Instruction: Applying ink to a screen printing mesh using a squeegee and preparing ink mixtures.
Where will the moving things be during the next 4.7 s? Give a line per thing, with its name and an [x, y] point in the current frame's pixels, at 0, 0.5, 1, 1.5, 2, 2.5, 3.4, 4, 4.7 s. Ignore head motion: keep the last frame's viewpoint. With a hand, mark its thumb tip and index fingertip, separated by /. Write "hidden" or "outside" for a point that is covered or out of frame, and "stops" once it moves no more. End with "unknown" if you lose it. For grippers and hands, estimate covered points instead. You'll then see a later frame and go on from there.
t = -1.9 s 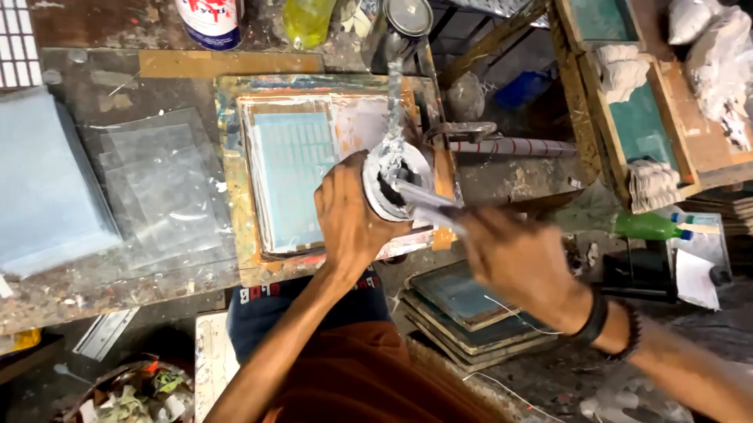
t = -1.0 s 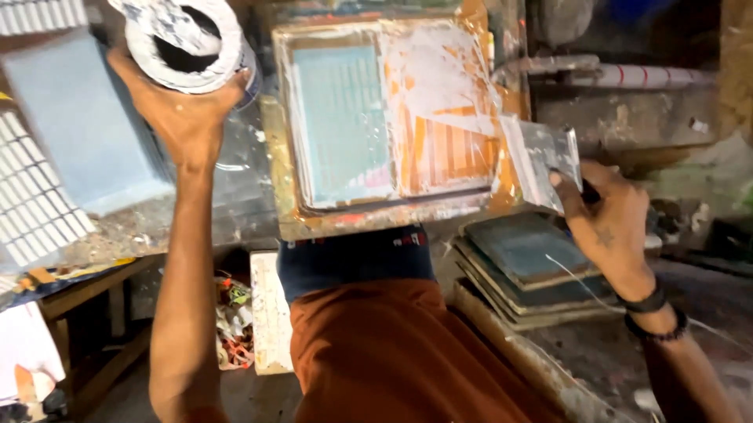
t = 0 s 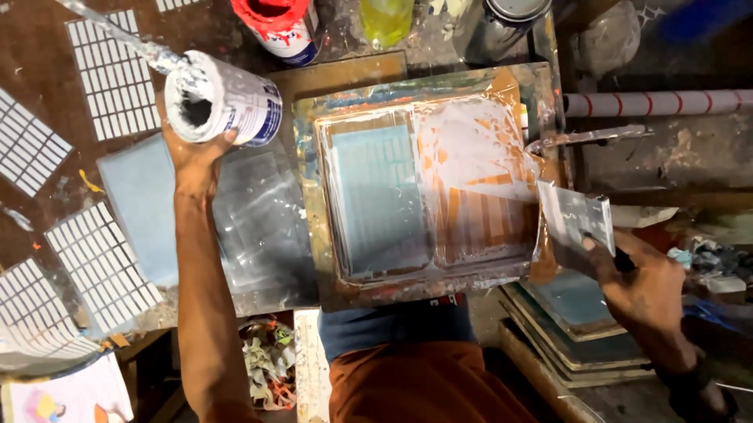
white ink can with stirring stick: [224, 103] [237, 113] [403, 203] [466, 211] [486, 234] [485, 218] [342, 217] [291, 130] [438, 38]
metal squeegee: [576, 227] [539, 190] [529, 209] [546, 243] [561, 261] [574, 261] [502, 263] [536, 231] [527, 219]
left hand: [239, 136]/[174, 86] [222, 208]/[160, 126] [365, 270]/[361, 132] [438, 267]/[434, 158] [465, 282]/[470, 173] [472, 274]/[474, 163] [361, 259]/[311, 181] [327, 160]/[262, 113] [467, 83]/outside
right hand: [592, 245]/[599, 229] [547, 203]/[546, 197] [547, 220]/[536, 202] [580, 258]/[549, 237] [593, 278]/[565, 259] [602, 280]/[570, 266] [514, 290]/[513, 272] [547, 251]/[547, 240] [536, 241]/[533, 229]

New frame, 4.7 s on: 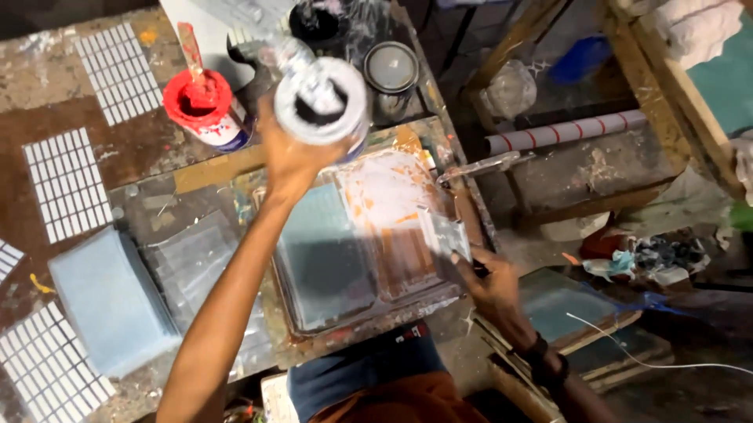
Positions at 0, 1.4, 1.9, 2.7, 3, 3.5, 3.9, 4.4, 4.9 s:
white ink can with stirring stick: [322, 108] [397, 88] [397, 88] hidden hidden hidden hidden hidden hidden
metal squeegee: [446, 241] [454, 214] [384, 162] [433, 292] [448, 310] [449, 224] [416, 168] [340, 181] [313, 242]
ink-stained wooden screen printing frame: [362, 237] [365, 227] [381, 229] [378, 219] stops
left hand: [356, 136]/[299, 83] [278, 320]/[249, 326] [286, 332]/[298, 319] [278, 327]/[300, 302] [284, 326]/[301, 305] [282, 330]/[300, 314] [281, 332]/[301, 314] [279, 331]/[300, 308] [276, 336]/[297, 314]
right hand: [456, 259]/[454, 250] [462, 223]/[468, 213] [401, 171]/[387, 160] [462, 286]/[442, 275] [471, 331]/[444, 310] [466, 247]/[462, 233] [421, 184]/[420, 174] [346, 196]/[350, 190] [347, 230]/[315, 241]

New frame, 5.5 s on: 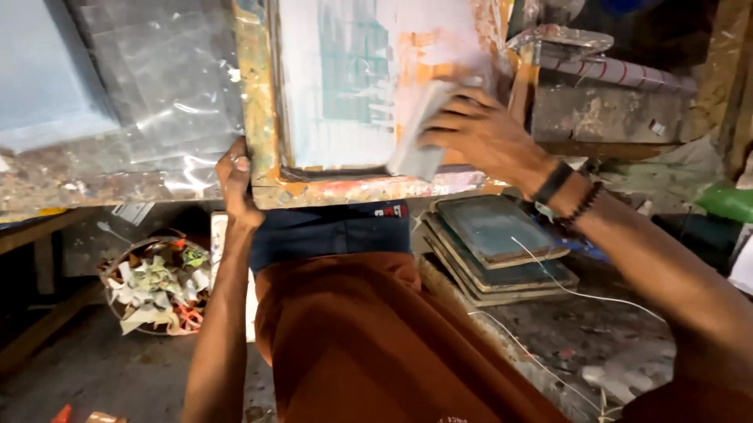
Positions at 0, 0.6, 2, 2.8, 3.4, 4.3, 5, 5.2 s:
metal squeegee: [426, 129] [479, 171] [446, 104] [506, 80] [494, 41] [452, 45] [469, 169] [499, 62]
ink-stained wooden screen printing frame: [388, 71] [386, 62] [373, 58] [377, 53] [368, 42] [371, 50] [383, 46] [379, 48]
left hand: [240, 159]/[265, 152] [248, 153]/[272, 141] [254, 147]/[277, 144] [252, 145]/[279, 135] [245, 139]/[278, 138] [244, 149]/[267, 143] [248, 146]/[269, 141] [250, 148]/[273, 137]
right hand: [443, 144]/[422, 145] [510, 198]/[480, 174] [454, 122]/[457, 115] [503, 101]/[513, 106] [482, 56]/[499, 80] [482, 66]/[457, 48] [504, 194]/[480, 172] [509, 90]/[513, 83]

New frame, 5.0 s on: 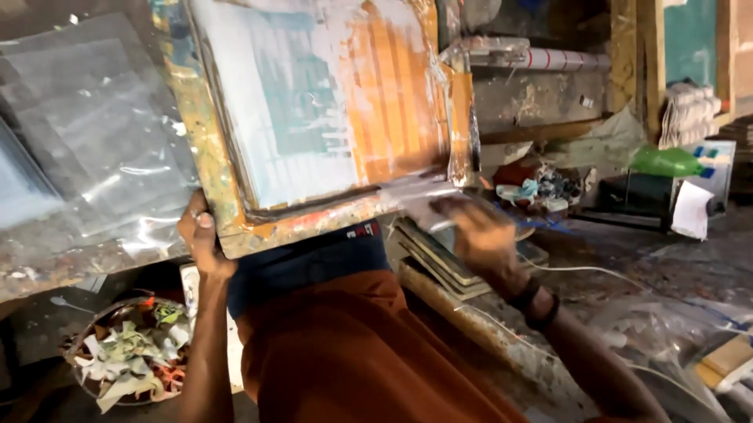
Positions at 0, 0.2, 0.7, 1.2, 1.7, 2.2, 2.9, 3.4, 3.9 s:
metal squeegee: [424, 200] [432, 99] [316, 4] [394, 187] [441, 183] [426, 67] [395, 132] [409, 199] [450, 113]
ink-stained wooden screen printing frame: [324, 96] [320, 100] [313, 97] [324, 106] [326, 101] [318, 91] [326, 99] [316, 99] [305, 102]
right hand: [459, 218]/[434, 202] [446, 122]/[448, 116] [361, 33]/[342, 4] [430, 198]/[396, 188] [478, 211]/[448, 186] [433, 100]/[437, 90] [428, 142]/[404, 132] [448, 219]/[421, 203] [449, 127]/[464, 139]

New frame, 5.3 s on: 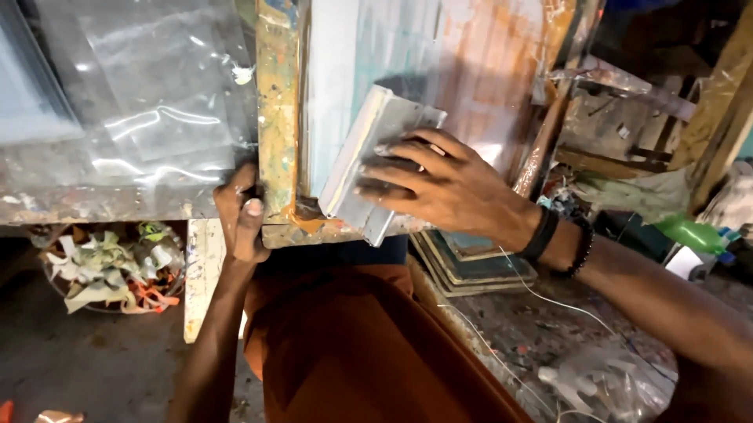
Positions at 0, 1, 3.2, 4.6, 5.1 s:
white ink can with stirring stick: hidden hidden outside [415, 186] [445, 242]
metal squeegee: [379, 162] [495, 203] [468, 146] [727, 177] [649, 234]
ink-stained wooden screen printing frame: [418, 100] [394, 65] [354, 36] stops
left hand: [253, 201]/[267, 187] [247, 181]/[260, 171] [580, 36]/outside [416, 248]/[357, 127] [442, 291]/[358, 181]
right hand: [398, 199]/[360, 187] [515, 230]/[496, 206] [483, 168]/[476, 137] [704, 227]/[679, 220] [636, 282]/[628, 274]

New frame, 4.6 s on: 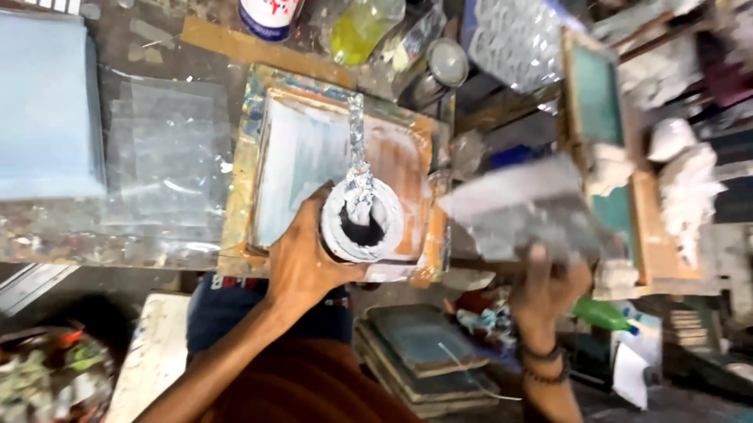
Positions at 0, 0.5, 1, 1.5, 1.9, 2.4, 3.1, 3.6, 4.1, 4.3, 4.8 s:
white ink can with stirring stick: [361, 221] [375, 224] [372, 211] [394, 192] [381, 200] [395, 201] [391, 210] [394, 219] [396, 214] [394, 213] [310, 179]
metal squeegee: [529, 211] [499, 241] [474, 221] [498, 241] [554, 225] [525, 226] [528, 211] [470, 233] [448, 252] [429, 285] [464, 239]
left hand: [366, 267]/[327, 186] [381, 275]/[329, 188] [385, 266]/[317, 162] [409, 263]/[321, 131] [390, 253]/[334, 157] [402, 256]/[350, 153] [389, 262]/[348, 166] [391, 268]/[357, 180] [394, 262]/[358, 179] [387, 260]/[360, 178] [337, 216]/[271, 160]
right hand: [530, 239]/[523, 243] [502, 272]/[503, 276] [470, 259]/[476, 253] [491, 247]/[498, 242] [559, 267]/[559, 248] [528, 267]/[531, 299] [562, 244]/[560, 228] [515, 272]/[501, 246] [475, 283]/[473, 266] [440, 329]/[436, 291] [477, 243]/[481, 237]

